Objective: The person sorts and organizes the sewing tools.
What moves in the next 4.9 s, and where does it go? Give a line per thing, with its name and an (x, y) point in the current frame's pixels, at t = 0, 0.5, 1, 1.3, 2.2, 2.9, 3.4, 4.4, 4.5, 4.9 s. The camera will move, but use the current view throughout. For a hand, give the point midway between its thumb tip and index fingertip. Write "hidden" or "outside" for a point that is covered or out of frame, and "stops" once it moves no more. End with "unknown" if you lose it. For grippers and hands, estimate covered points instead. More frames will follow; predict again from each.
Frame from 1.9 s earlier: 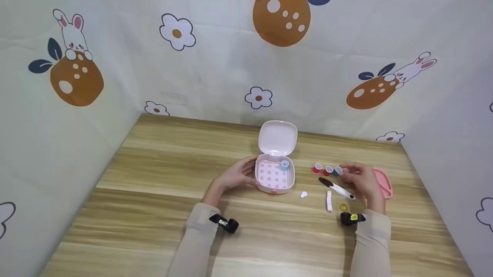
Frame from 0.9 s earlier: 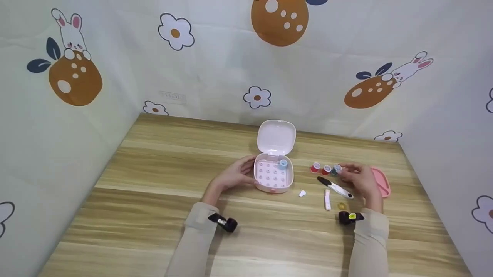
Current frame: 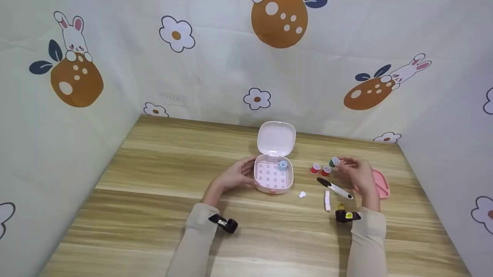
green thread spool: (334, 162) (324, 160) (311, 158) (305, 158) (294, 158) (286, 159) (281, 160) (276, 160) stops
right hand: (334, 164) (324, 161) (311, 160) (305, 159) (294, 159) (287, 160) (280, 159) (276, 160) stops

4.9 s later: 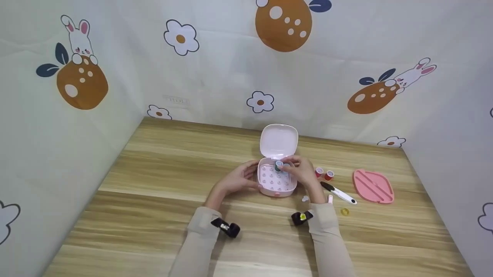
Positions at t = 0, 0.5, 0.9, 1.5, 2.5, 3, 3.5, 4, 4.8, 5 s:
right hand: (278, 167) (279, 168) (278, 168) (279, 168) (297, 166) (307, 167) (319, 168) (325, 170) (327, 176) (327, 178)

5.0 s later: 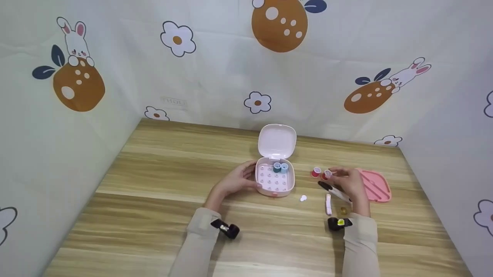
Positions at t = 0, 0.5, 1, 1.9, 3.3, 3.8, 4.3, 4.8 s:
red thread spool: (327, 175) (328, 174) (328, 171) (317, 165) (284, 163) (279, 163) (273, 162) (270, 161)
right hand: (325, 177) (326, 177) (328, 175) (317, 167) (284, 166) (278, 164) (272, 163) (268, 162)

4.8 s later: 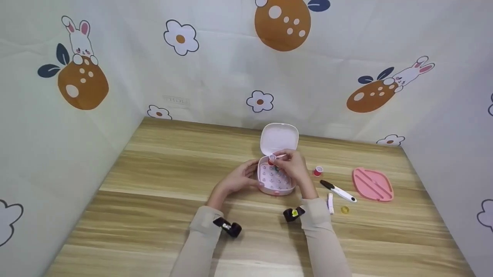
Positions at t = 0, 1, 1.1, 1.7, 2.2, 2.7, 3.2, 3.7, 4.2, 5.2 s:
right hand: (270, 161) (270, 166) (270, 166) (270, 167) (274, 165) (282, 164) (288, 165) (299, 165) (309, 165) (316, 169)

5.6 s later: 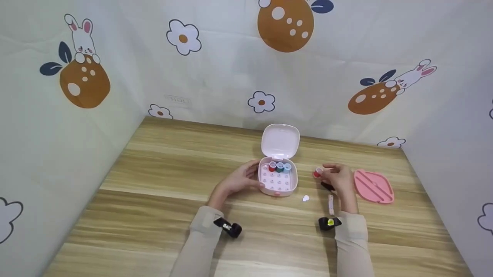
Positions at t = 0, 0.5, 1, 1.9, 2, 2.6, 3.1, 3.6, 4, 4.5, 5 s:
pinkish-red thread spool: (318, 172) (318, 172) (319, 170) (313, 166) (312, 165) (301, 164) (293, 163) (287, 163) (281, 163) (274, 162) (269, 162)
right hand: (319, 171) (317, 174) (318, 172) (313, 167) (311, 166) (301, 166) (293, 165) (288, 165) (281, 165) (274, 164) (268, 164)

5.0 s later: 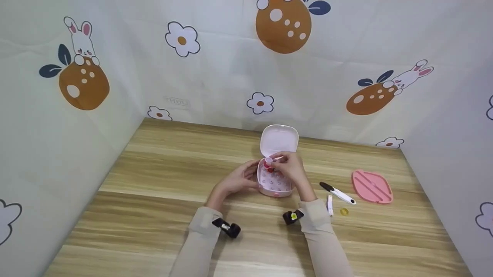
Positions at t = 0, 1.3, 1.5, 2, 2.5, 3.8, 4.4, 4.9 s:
right hand: (267, 164) (263, 166) (262, 167) (262, 167) (265, 166) (288, 169) (301, 168) (321, 168)

